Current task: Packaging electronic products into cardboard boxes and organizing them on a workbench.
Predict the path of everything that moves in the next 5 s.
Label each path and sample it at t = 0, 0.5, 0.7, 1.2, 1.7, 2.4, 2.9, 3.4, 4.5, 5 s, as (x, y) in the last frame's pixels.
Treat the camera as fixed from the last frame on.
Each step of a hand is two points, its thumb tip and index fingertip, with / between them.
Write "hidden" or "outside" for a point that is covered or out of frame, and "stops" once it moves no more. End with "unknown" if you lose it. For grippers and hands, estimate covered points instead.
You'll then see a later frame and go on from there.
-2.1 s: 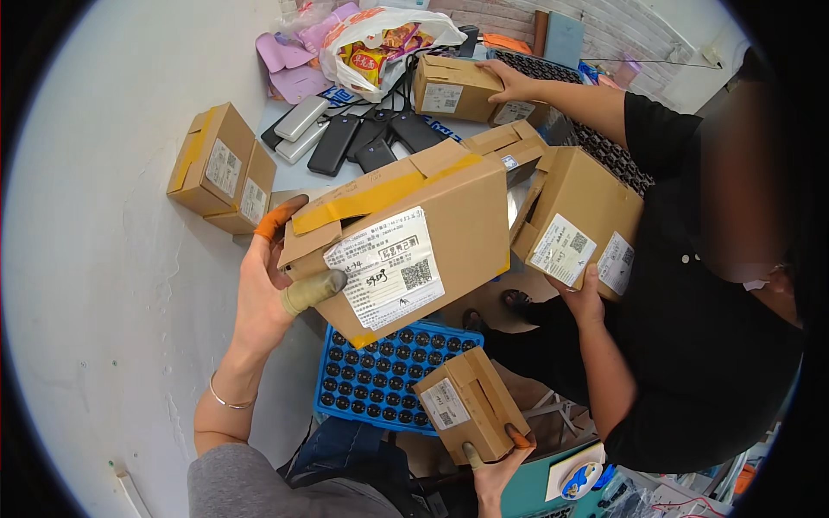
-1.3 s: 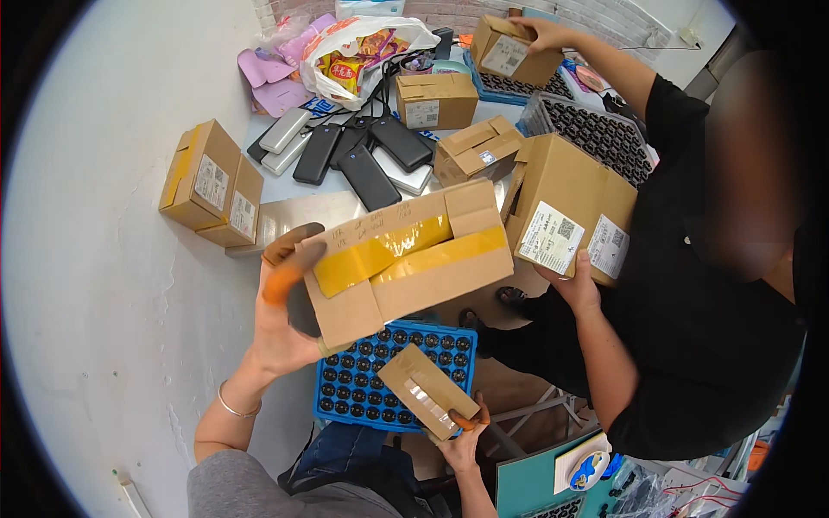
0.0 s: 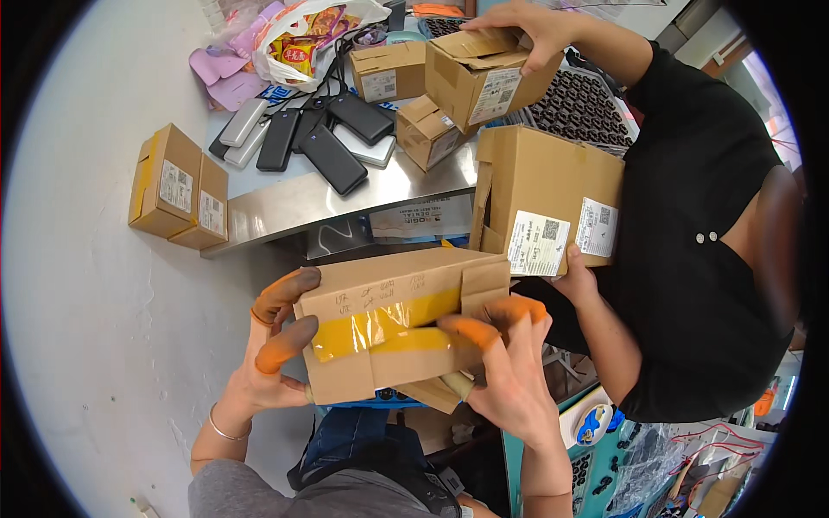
large cardboard box with yellow tape: (404, 324) (429, 358) (439, 351) (442, 358) (425, 354) (397, 322) (396, 331) (379, 284) (369, 254) (391, 258)
small cardboard box with clear tape: (434, 392) (434, 392) (434, 392) (434, 392) (434, 392) (434, 392) (434, 392) (434, 380) (464, 335) (424, 356)
left hand: (349, 380)/(327, 329) (340, 413)/(311, 325) (345, 416)/(320, 318) (365, 411)/(337, 327) (360, 415)/(344, 381) (358, 368)/(340, 307) (354, 339)/(330, 264) (329, 299)/(320, 259) (320, 272)/(303, 237) (345, 282)/(312, 224)
right hand: (457, 372)/(448, 319) (470, 458)/(464, 438) (476, 467)/(475, 448) (489, 451)/(474, 439) (479, 437)/(469, 432) (455, 336)/(457, 310) (433, 324)/(439, 289) (455, 399)/(481, 357) (493, 362)/(512, 330) (434, 391)/(472, 345)

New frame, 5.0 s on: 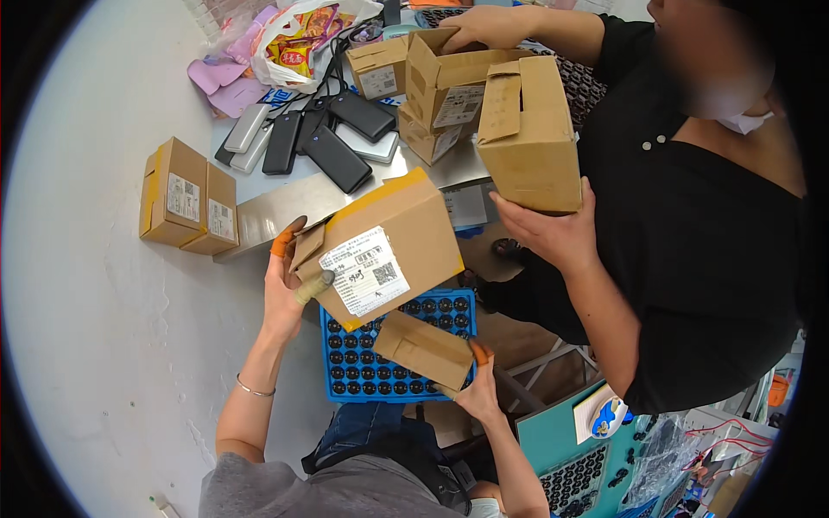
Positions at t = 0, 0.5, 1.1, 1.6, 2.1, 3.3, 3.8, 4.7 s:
large cardboard box with yellow tape: (380, 250) (385, 249) (431, 311) (426, 322) (433, 325) (435, 358) stops
small cardboard box with clear tape: (424, 351) (425, 356) (465, 433) stops
labelled clear bag of yellow parts: hidden hidden hidden hidden (414, 329) (430, 380) (476, 374) hidden
left hand: (333, 275)/(302, 220) (339, 286)/(302, 210) (376, 369)/(362, 339) (361, 383)/(355, 346) (367, 380)/(348, 356) (340, 401)/(344, 332) (345, 399)/(345, 332) (381, 399)/(359, 377)
right hand: (436, 387)/(473, 338) (444, 385)/(472, 338) (478, 358)/(505, 294) (479, 398)/(473, 390) (475, 387)/(464, 348) (471, 447)/(447, 411) (507, 432)/(507, 402) (426, 343)/(423, 321)

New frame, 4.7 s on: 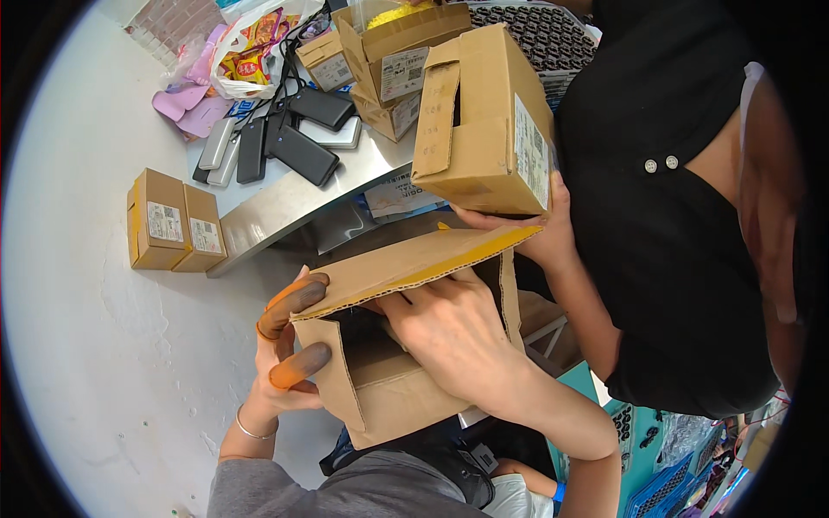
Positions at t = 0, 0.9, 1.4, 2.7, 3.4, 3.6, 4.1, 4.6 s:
large cardboard box with yellow tape: (404, 324) (396, 308) (391, 302) (393, 309) (231, 209) (235, 204) (248, 211) (247, 211)
small cardboard box with clear tape: (458, 409) (458, 409) (458, 409) (458, 409) (433, 337) stops
pink paper slip: hidden hidden (425, 323) (408, 315) hidden hidden hidden hidden
left hand: (358, 380)/(324, 355) (345, 368)/(342, 353) (348, 360)/(323, 322) (350, 370)/(327, 330) (218, 252)/(190, 240) (236, 240)/(205, 232) (221, 243)/(206, 240) (406, 356)/(421, 333)
right hand: (393, 311)/(385, 287) (373, 303)/(364, 282) (439, 361)/(431, 348) (430, 355)/(418, 340) (459, 360)/(464, 335) (445, 362)/(445, 330) (464, 342)/(451, 319) (470, 325)/(472, 308)

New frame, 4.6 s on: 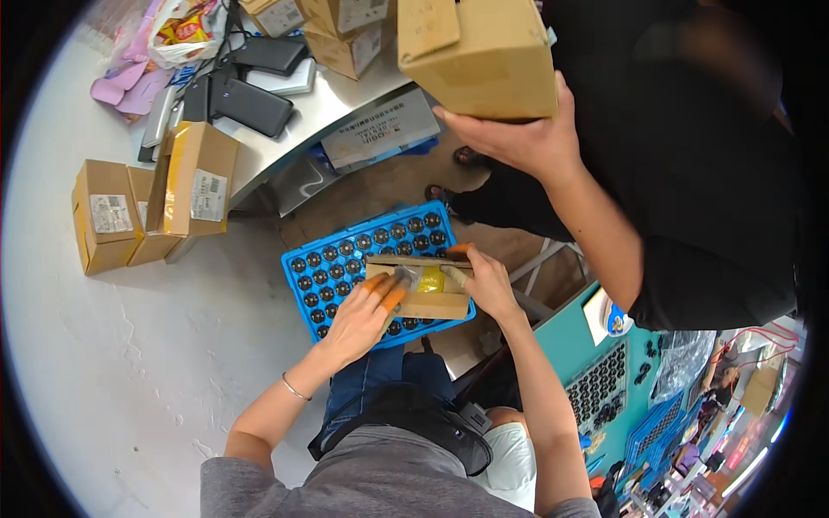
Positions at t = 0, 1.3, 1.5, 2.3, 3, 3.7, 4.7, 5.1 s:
small cardboard box with clear tape: (418, 286) (408, 296) (406, 296) (413, 297) (408, 298) (415, 313) (413, 298) (412, 297)
clear bag of yellow parts: (425, 280) (425, 280) (425, 280) (506, 291) (508, 298) (502, 307) (413, 296) (405, 291)
left hand: (390, 313)/(403, 286) (402, 345)/(405, 330) (401, 346)/(404, 329) (415, 312)/(415, 309) (415, 315)/(410, 310) (413, 344)/(418, 322) (396, 359)/(403, 335) (391, 346)/(387, 318)
right hand: (453, 271)/(454, 252) (421, 289)/(414, 275) (421, 291)/(419, 282) (518, 286)/(522, 272) (530, 292)/(522, 278) (531, 299)/(526, 289) (441, 328)/(437, 306) (421, 318)/(410, 300)

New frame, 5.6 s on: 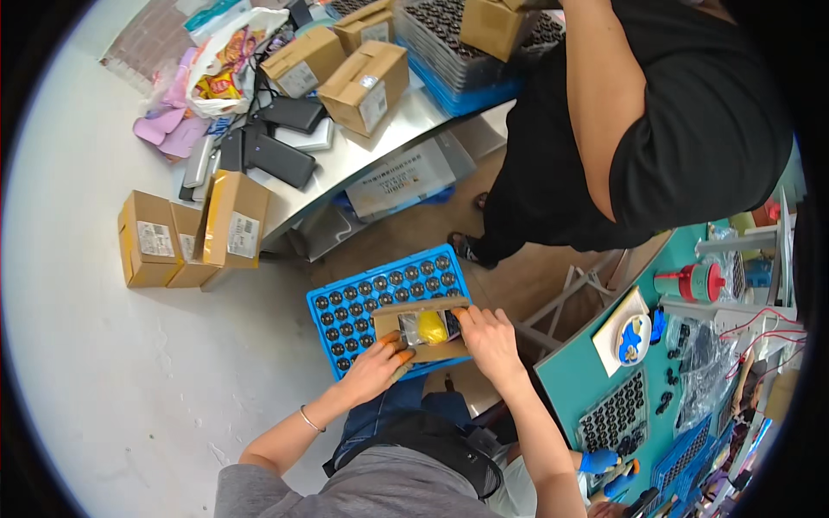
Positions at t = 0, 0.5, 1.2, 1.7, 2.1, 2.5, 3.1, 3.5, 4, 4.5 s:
left hand: (394, 370)/(410, 351) (400, 374)/(415, 357) (400, 346)/(389, 330) (389, 348)/(389, 329) (381, 340)/(393, 331) (374, 340)/(380, 335) (364, 349)/(377, 342) (354, 360)/(361, 352) (381, 359)/(385, 324) (300, 307)/(247, 285)
right hand: (471, 330)/(458, 312) (466, 331)/(459, 300) (466, 320)/(469, 292) (441, 341)/(439, 311) (420, 353)/(419, 313) (425, 343)/(408, 315) (418, 346)/(393, 324) (414, 348)/(392, 329) (420, 348)/(399, 315) (426, 354)/(412, 306)

